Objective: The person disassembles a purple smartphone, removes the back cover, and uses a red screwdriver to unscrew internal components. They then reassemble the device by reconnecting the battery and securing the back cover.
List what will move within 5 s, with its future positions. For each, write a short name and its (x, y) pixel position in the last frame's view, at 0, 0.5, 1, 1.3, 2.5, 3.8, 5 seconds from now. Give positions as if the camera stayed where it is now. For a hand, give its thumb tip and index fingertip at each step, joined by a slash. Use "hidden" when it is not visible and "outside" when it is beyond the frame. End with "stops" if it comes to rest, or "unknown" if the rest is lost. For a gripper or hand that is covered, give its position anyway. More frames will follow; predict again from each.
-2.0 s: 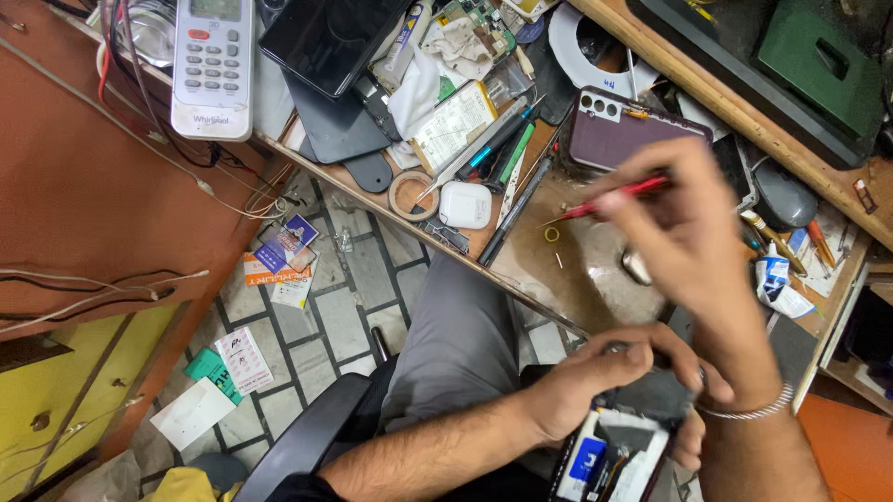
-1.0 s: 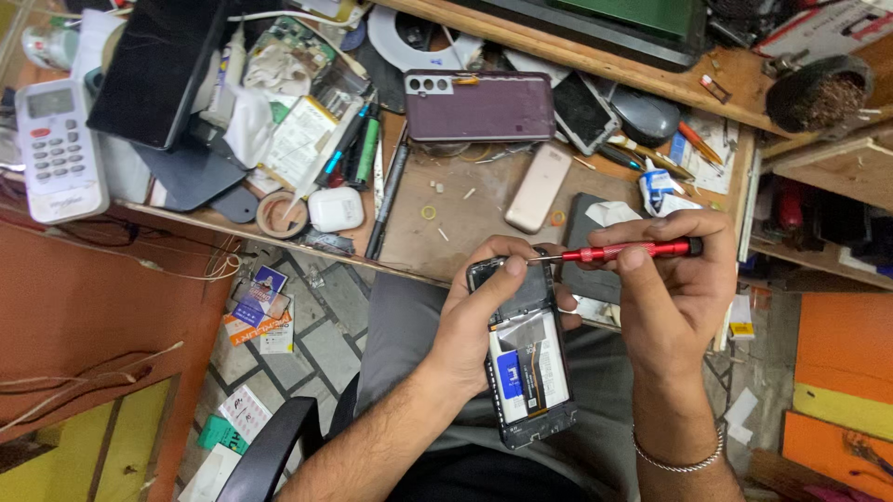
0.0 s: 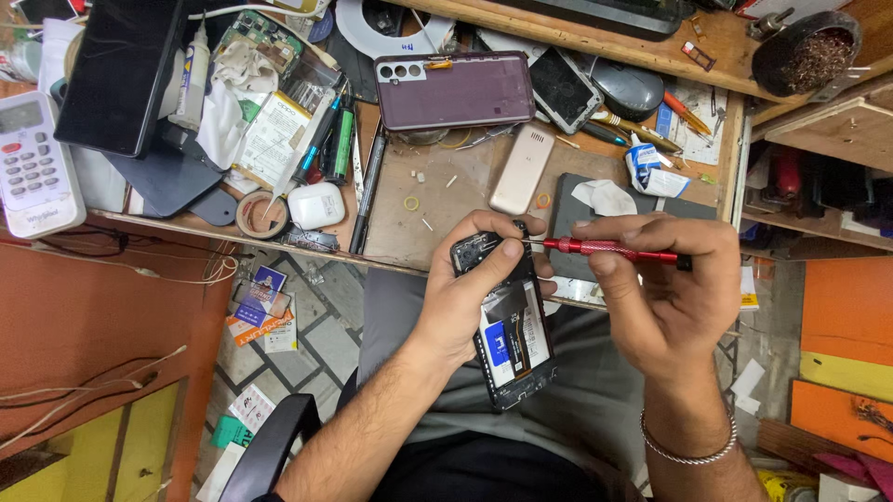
opened smartphone body: (505, 318) (506, 309) (498, 290) (497, 288) (496, 287) (497, 282) (493, 267)
red screwdriver: (608, 250) (602, 232) (559, 240) (550, 262) (524, 242) (532, 227) (504, 234)
left hand: (514, 241)/(514, 239) (484, 213)/(517, 224) (429, 188)/(513, 205) (423, 187)/(512, 202) (422, 185)/(494, 209) (417, 179)/(490, 200) (407, 191)/(471, 191)
right hand: (603, 242)/(647, 234) (598, 239)/(638, 216) (558, 245)/(586, 223) (546, 266)/(571, 247) (500, 257)/(527, 220) (479, 237)/(500, 210) (487, 230)/(506, 216)

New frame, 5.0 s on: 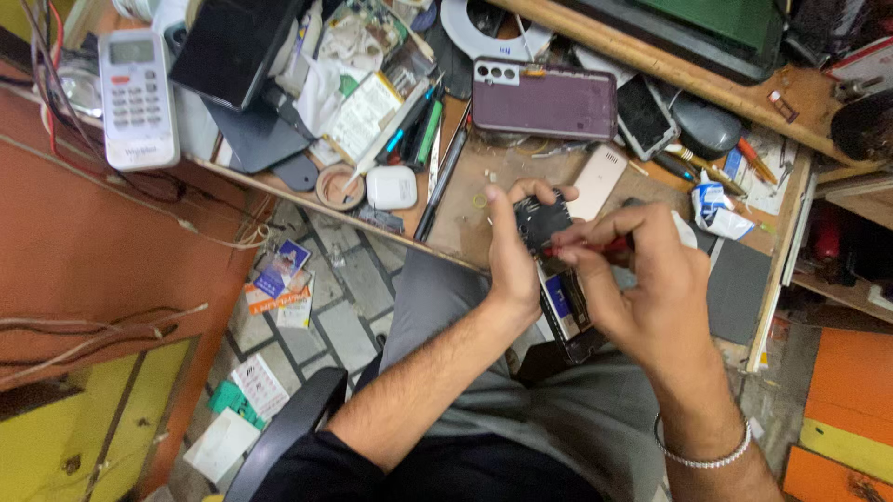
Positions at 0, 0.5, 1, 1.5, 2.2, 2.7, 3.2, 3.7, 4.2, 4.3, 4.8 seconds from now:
opened smartphone body: (555, 279) (550, 280) (498, 306) (470, 295) (525, 339) (518, 332) (544, 281) (571, 302) (578, 307) (575, 305) (569, 293)
red screwdriver: (593, 247) (595, 259) (535, 135) (505, 112) (495, 102) (502, 102) (644, 179) (679, 232) (682, 249) (682, 254) (677, 246)
left hand: (485, 190)/(546, 202) (464, 198)/(534, 201) (415, 204)/(480, 200) (378, 200)/(441, 188) (454, 238)/(513, 237) (475, 239)/(499, 233) (528, 195)/(543, 183) (563, 218)/(571, 215) (573, 229)/(580, 227) (577, 228)/(579, 226) (580, 216)/(581, 216)
right hand: (574, 240)/(600, 229) (584, 243)/(616, 237) (522, 130)/(539, 113) (490, 113)/(506, 89) (483, 106)/(493, 83) (487, 105)/(496, 84) (656, 169)/(682, 167) (680, 229)/(718, 228) (680, 245)/(725, 244) (669, 246)/(724, 251) (659, 241)/(719, 235)

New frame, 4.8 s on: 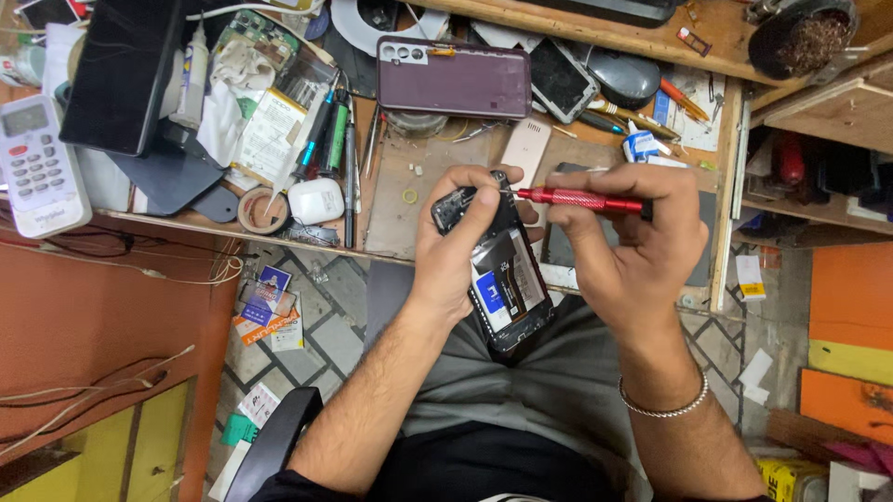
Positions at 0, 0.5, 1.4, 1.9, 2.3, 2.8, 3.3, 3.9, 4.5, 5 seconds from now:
opened smartphone body: (495, 268) (478, 197) (470, 162) (468, 164) (457, 170) (451, 172) (444, 172) (419, 172) (350, 217) (380, 219)
red screwdriver: (579, 199) (582, 187) (583, 245) (558, 240) (545, 217) (535, 208) (528, 211) (534, 223) (508, 243) (515, 244)
left hand: (488, 189)/(492, 188) (416, 146)/(486, 118) (437, 146)/(491, 119) (442, 153)/(492, 127) (430, 154)/(479, 128) (424, 154)/(471, 127) (420, 157)/(463, 129) (406, 173)/(434, 121) (327, 213)/(365, 159) (357, 209)/(374, 159)
right hand: (563, 197)/(613, 180) (598, 190)/(613, 180) (569, 248)/(618, 231) (539, 244)/(574, 226) (534, 220)/(558, 195) (520, 209)/(544, 188) (520, 208)/(531, 189) (520, 221)/(535, 217) (510, 243)/(520, 232) (484, 128)/(491, 96)

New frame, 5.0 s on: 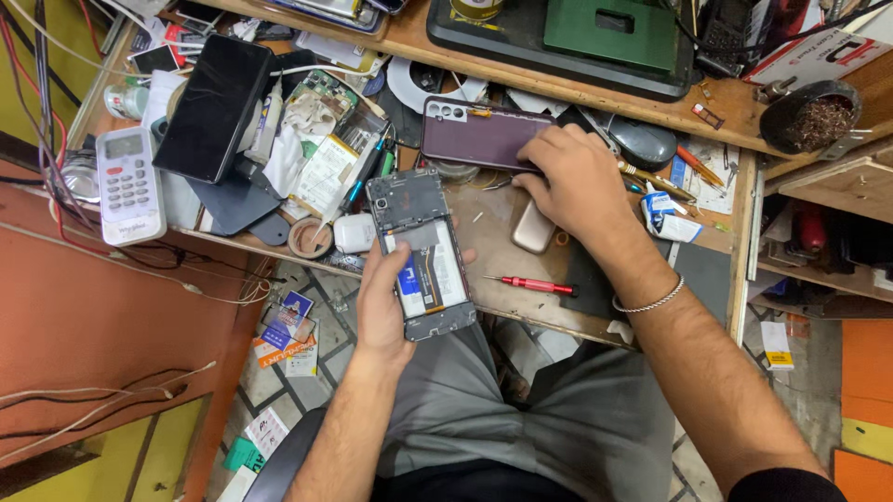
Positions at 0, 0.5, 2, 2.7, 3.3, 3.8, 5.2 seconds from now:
opened smartphone body: (421, 255) (485, 262) (568, 274) (602, 301) (592, 299) (592, 295) (602, 277)
purple phone back cover: (488, 135) (583, 188) (550, 285) (587, 334) (573, 325) (573, 327) (592, 318)
left hand: (404, 245)/(421, 205) (485, 262)/(465, 221) (542, 301)/(537, 211) (584, 392)/(550, 252) (561, 359)/(545, 249) (570, 373)/(539, 251) (591, 369)/(551, 246)
right hand: (517, 183)/(524, 157) (617, 236)/(609, 235) (578, 331)/(605, 295) (562, 301)/(663, 221) (566, 301)/(609, 249) (558, 313)/(573, 281) (570, 292)/(584, 278)

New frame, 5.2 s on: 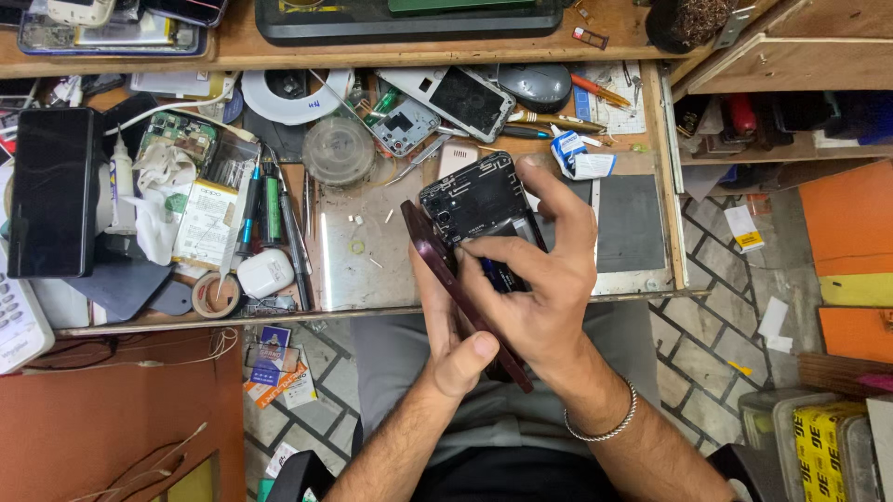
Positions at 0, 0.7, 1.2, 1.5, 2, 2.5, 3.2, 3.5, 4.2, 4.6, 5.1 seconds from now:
opened smartphone body: (491, 234) (500, 249) (510, 256) (513, 261) (456, 273) (443, 286) (432, 317) (426, 333) (336, 333) (348, 334) (346, 317)
purple phone back cover: (465, 296) (474, 311) (474, 317) (483, 316) (422, 306) (417, 290) (405, 335) (395, 363) (321, 353) (316, 354) (297, 354)
dark grey pen: (294, 251) (294, 251) (294, 251) (294, 251) (294, 251) (294, 251) (294, 251) (294, 251) (317, 260) (320, 254) (324, 248)
left hand: (489, 343)/(440, 214) (512, 373)/(437, 220) (513, 389)/(447, 233) (519, 398)/(453, 240) (421, 322)/(416, 227) (433, 292)/(413, 238) (428, 351)/(399, 268) (403, 411)/(396, 288) (319, 374)/(316, 267) (314, 365)/(323, 264) (281, 371)/(326, 277)
right hand: (467, 259)/(473, 241) (473, 256)/(545, 197) (478, 265)/(525, 197) (483, 279)/(508, 223) (469, 282)/(468, 232) (478, 258)/(459, 250) (463, 300)/(458, 287) (382, 247)/(374, 231) (264, 220)/(250, 202) (274, 226)/(260, 219) (272, 227)/(272, 215)

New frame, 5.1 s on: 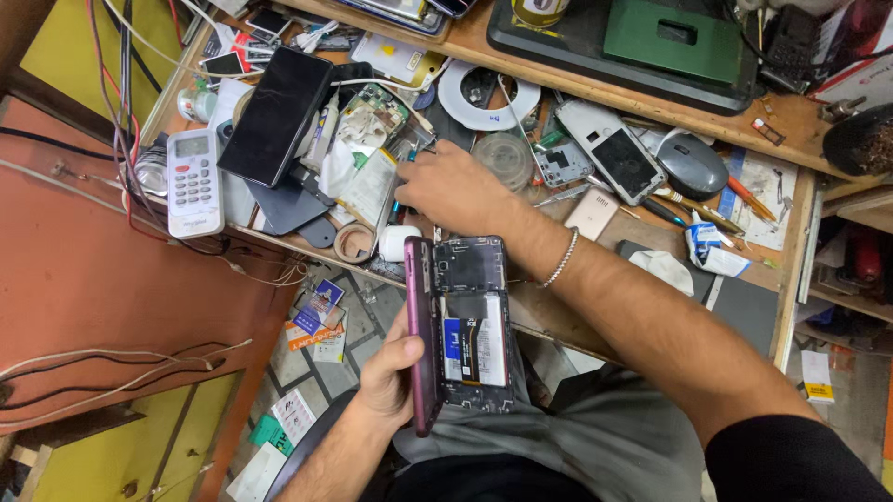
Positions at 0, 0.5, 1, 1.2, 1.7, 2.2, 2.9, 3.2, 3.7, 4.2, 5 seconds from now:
opened smartphone body: (473, 323) (492, 328) (546, 340) (556, 345) (557, 351) (579, 360) (581, 365) (569, 367) (582, 372) (606, 337) (617, 301)
purple phone back cover: (420, 336) (441, 335) (492, 350) (506, 354) (518, 357) (538, 367) (539, 372) (522, 371) (540, 374) (565, 330) (617, 300)
small black plastic piece: hidden (558, 212) (673, 330) (630, 309) (557, 271) hidden hidden hidden hidden hidden hidden
left hand: (415, 346)/(459, 281) (444, 339)/(471, 275) (503, 366)/(521, 270) (518, 371)/(533, 275) (536, 384)/(532, 281) (556, 398)/(545, 297) (556, 408)/(543, 306) (544, 385)/(541, 307) (560, 405)/(549, 306) (597, 359)/(576, 262) (602, 276)/(608, 253)
right hand: (419, 217)/(422, 207) (573, 207)/(563, 194) (669, 375)/(698, 351) (572, 309)/(570, 291) (569, 318)/(560, 293) (561, 293)/(551, 283) (558, 320)/(554, 285) (549, 331)/(550, 287) (565, 301)/(558, 285) (634, 269)/(623, 233) (629, 350)/(670, 287)

